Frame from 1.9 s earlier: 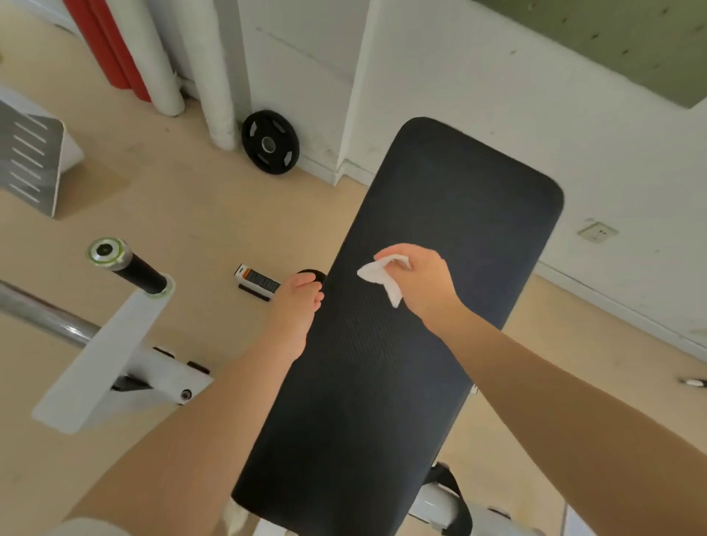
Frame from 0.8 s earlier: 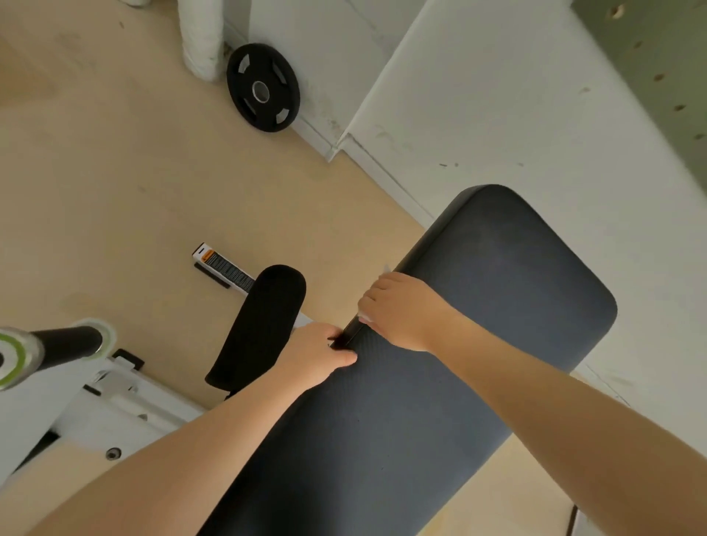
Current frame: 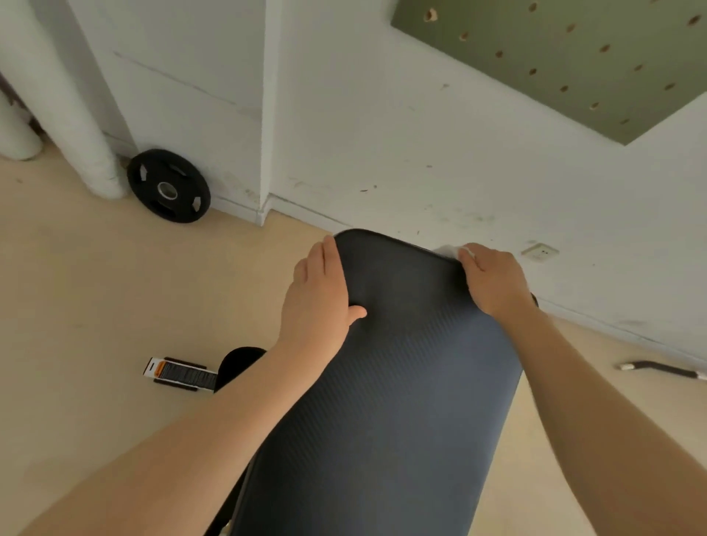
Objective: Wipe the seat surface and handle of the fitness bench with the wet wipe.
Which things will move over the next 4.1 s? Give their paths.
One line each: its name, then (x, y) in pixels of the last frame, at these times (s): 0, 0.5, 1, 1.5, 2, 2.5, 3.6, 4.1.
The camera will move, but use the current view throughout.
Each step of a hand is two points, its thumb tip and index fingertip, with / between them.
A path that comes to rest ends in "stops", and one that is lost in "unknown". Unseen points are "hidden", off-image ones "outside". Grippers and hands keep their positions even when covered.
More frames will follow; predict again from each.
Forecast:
white wet wipe: (451, 252) (478, 279) (506, 306) (533, 333) hidden hidden outside outside
left hand: (370, 300)/(329, 224) (377, 298)/(363, 218) (407, 323)/(413, 240) (440, 416)/(474, 335) (422, 500)/(477, 420) (416, 496)/(476, 421) outside outside
right hand: (465, 246)/(459, 259) (457, 253)/(447, 259) (442, 247)/(432, 247) (539, 334)/(524, 353) (516, 400)/(491, 399) (462, 528)/(439, 535) outside outside

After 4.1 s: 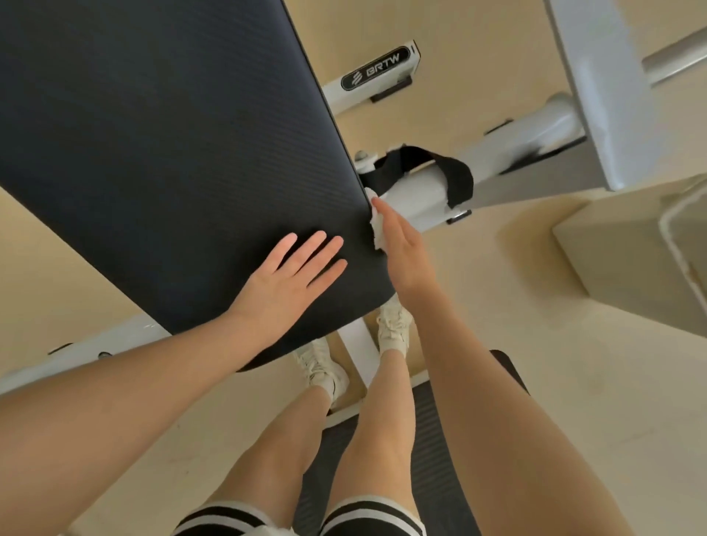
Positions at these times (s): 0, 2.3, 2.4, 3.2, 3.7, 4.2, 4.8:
white wet wipe: (376, 221) (237, 390) (235, 404) (168, 331) (121, 279) (80, 244) outside
left hand: (285, 283)/(346, 253) (206, 388)/(208, 352) (211, 398)/(222, 375) (162, 390)/(168, 367) (175, 312)/(168, 298) (172, 312)/(172, 305) outside
right hand: (389, 206)/(373, 196) (253, 392)/(260, 374) (241, 405)/(235, 383) (203, 349)/(193, 346) (148, 308)/(158, 293) (107, 264)/(122, 252) outside

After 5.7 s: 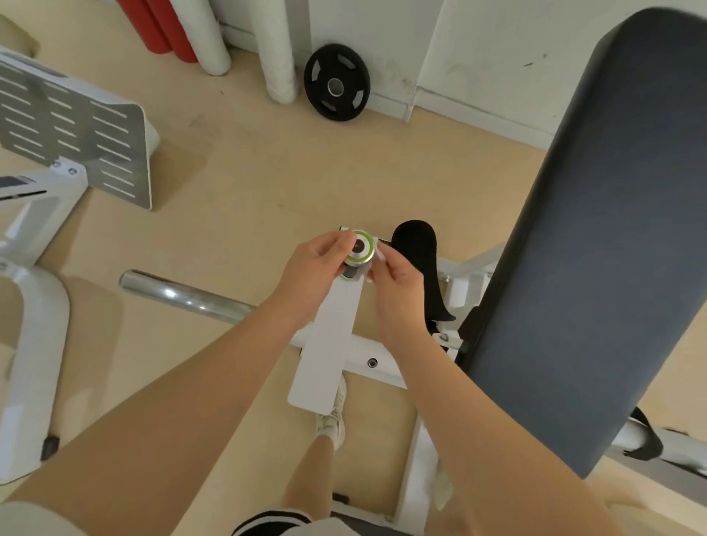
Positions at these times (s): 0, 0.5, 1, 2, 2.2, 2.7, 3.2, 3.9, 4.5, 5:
white wet wipe: (376, 255) (375, 254) (337, 243) (360, 277) (400, 303) outside outside outside outside outside
left hand: (354, 231)/(372, 239) (355, 235)/(369, 239) (294, 246)/(305, 249) (298, 228)/(310, 223) (332, 198)/(352, 184) outside outside outside outside outside
right hand: (374, 258)/(359, 246) (378, 254)/(367, 237) (339, 247)/(334, 252) (364, 275)/(356, 269) (418, 296)/(410, 282) outside outside outside outside outside

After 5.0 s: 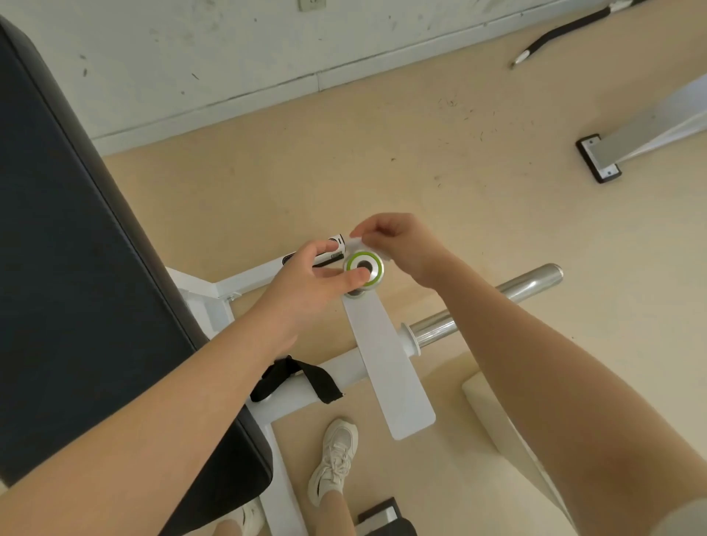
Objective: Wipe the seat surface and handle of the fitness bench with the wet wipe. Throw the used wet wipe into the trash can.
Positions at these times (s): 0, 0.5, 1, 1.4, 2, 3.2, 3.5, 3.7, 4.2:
white wet wipe: (357, 244) (393, 292) (321, 294) (358, 241) (337, 235) outside outside (684, 514) hidden
left hand: (369, 266)/(347, 246) (321, 273)/(336, 271) (246, 313)/(261, 312) (289, 291)/(304, 289) (334, 278)/(352, 268) outside (697, 502)/(706, 505) (633, 461)/(649, 468) (618, 439)/(602, 437)
right hand: (366, 240)/(353, 239) (397, 280)/(391, 272) (321, 295)/(313, 290) (371, 241)/(358, 240) (330, 232)/(314, 235) outside outside (689, 520)/(683, 511) (628, 508)/(615, 496)

